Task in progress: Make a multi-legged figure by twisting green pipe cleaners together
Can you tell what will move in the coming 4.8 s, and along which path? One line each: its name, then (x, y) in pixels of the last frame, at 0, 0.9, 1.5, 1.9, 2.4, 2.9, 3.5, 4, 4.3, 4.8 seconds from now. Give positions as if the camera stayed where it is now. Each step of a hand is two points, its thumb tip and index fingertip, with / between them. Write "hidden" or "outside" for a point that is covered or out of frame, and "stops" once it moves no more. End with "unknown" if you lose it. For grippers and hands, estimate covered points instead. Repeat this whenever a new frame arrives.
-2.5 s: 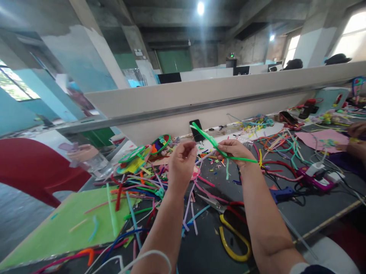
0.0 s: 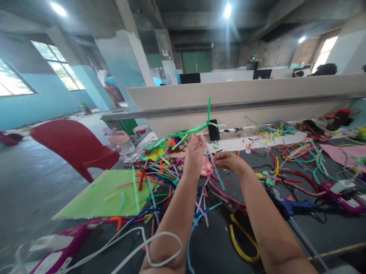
green pipe cleaner figure with pink and blue stem: (197, 129) (250, 110) (249, 113) (232, 116) (221, 119) (214, 122) (222, 132) (241, 152) (240, 153) (225, 151)
left hand: (207, 140)/(203, 134) (236, 159)/(235, 159) (241, 162)/(239, 162) (216, 144)/(218, 143) (213, 143)/(215, 150) (216, 144)/(217, 143) (218, 151)/(216, 159) (231, 168)/(229, 175) (229, 166)/(230, 169) (225, 154)/(223, 157)
right hand: (214, 163)/(213, 162) (244, 137)/(243, 133) (243, 136)/(244, 137) (230, 140)/(230, 140) (224, 144)/(226, 142) (216, 147)/(217, 146) (243, 141)/(241, 136) (247, 150)/(244, 155) (244, 153)/(241, 154) (231, 153)/(231, 154)

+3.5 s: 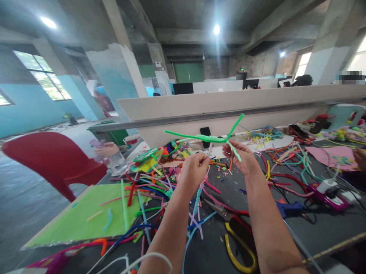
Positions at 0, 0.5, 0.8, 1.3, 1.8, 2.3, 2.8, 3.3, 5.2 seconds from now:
green pipe cleaner figure with pink and blue stem: (212, 140) (231, 158) (230, 160) (216, 158) (216, 157) (215, 158) (216, 158) (218, 158) (216, 164)
left hand: (209, 159)/(208, 167) (223, 174)/(220, 182) (221, 173)/(222, 176) (216, 161)/(214, 165) (215, 157)/(213, 162) (214, 157)/(212, 162) (217, 159)/(213, 162) (217, 157)/(216, 162) (211, 163)/(217, 162)
right hand: (232, 148)/(231, 143) (236, 157)/(234, 161) (233, 159)/(232, 160) (221, 160)/(221, 161) (219, 160)/(220, 160) (219, 162)/(219, 161) (217, 163)/(220, 165) (219, 163)/(220, 166) (216, 166)/(216, 171)

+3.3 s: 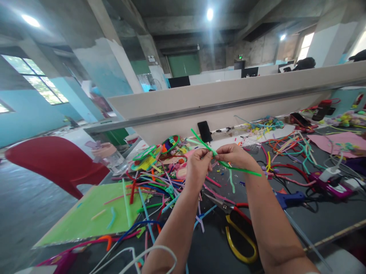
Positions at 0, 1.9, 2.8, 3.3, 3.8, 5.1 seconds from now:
green pipe cleaner figure with pink and blue stem: (214, 153) (212, 159) (220, 152) (222, 157) (219, 156) (222, 154)
left hand: (213, 152)/(213, 157) (207, 158)/(213, 157) (216, 138)/(212, 142) (224, 143)/(219, 144) (209, 152)/(205, 152) (196, 139)/(203, 140)
right hand: (215, 158)/(216, 161) (212, 161)/(212, 166) (222, 154)/(221, 161) (223, 158)/(222, 165) (223, 155)/(221, 158) (219, 152)/(216, 154)

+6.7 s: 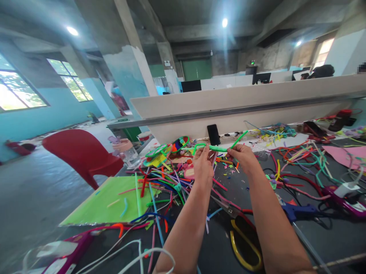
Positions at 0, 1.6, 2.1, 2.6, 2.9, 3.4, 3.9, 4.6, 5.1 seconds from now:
green pipe cleaner figure with pink and blue stem: (217, 149) (220, 146) (224, 150) (223, 150) (230, 153) (231, 149) (229, 153) (234, 149) (243, 139)
left hand: (210, 146)/(207, 148) (205, 146)/(205, 142) (212, 150)/(211, 148) (210, 146)/(208, 147) (219, 149)/(219, 149) (214, 155)/(214, 146) (215, 156)/(216, 156) (210, 151)/(212, 151) (237, 155)/(234, 149)
right hand: (226, 150)/(229, 154) (234, 144)/(236, 150) (238, 143)/(237, 149) (235, 153)/(232, 151) (230, 158)/(229, 152) (229, 150)/(229, 155) (227, 155)/(227, 162) (233, 151)/(233, 154) (242, 138)/(242, 142)

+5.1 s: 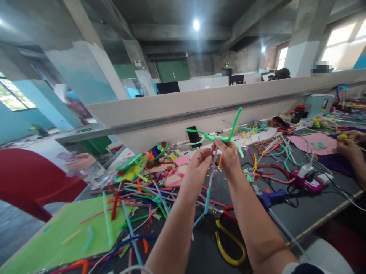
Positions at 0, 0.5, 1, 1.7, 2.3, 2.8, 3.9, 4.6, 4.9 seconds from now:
green pipe cleaner figure with pink and blue stem: (217, 139) (205, 147) (202, 147) (202, 153) (198, 153) (190, 151) (169, 144) (204, 116) (193, 121)
left hand: (212, 155)/(209, 150) (209, 152)/(208, 156) (207, 152)/(205, 154) (207, 151)/(207, 157) (204, 151)/(202, 158) (192, 148)/(194, 152) (185, 148)/(183, 151) (200, 151)/(198, 148) (201, 151)/(200, 148)

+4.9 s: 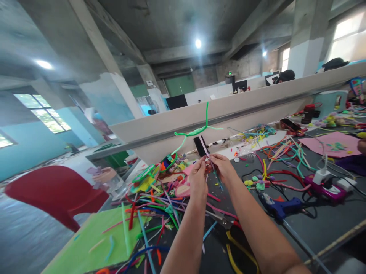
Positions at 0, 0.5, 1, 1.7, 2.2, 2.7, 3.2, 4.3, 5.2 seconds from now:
green pipe cleaner figure with pink and blue stem: (198, 132) (199, 132) (169, 147) (164, 154) (174, 154) (173, 155) (176, 155) (201, 164) (201, 166)
left hand: (206, 161)/(205, 157) (200, 160)/(199, 158) (181, 157)/(179, 152) (175, 161)/(174, 155) (181, 163)/(180, 157) (182, 163)/(180, 158) (186, 163)/(184, 158) (208, 163)/(208, 164) (210, 165)/(202, 172)
right hand: (210, 156)/(209, 156) (209, 157)/(210, 157) (186, 173)/(187, 173) (190, 176)/(189, 176) (194, 183)/(186, 183) (196, 182)/(188, 180) (197, 183)/(189, 179) (211, 163)/(213, 165) (211, 162)/(213, 164)

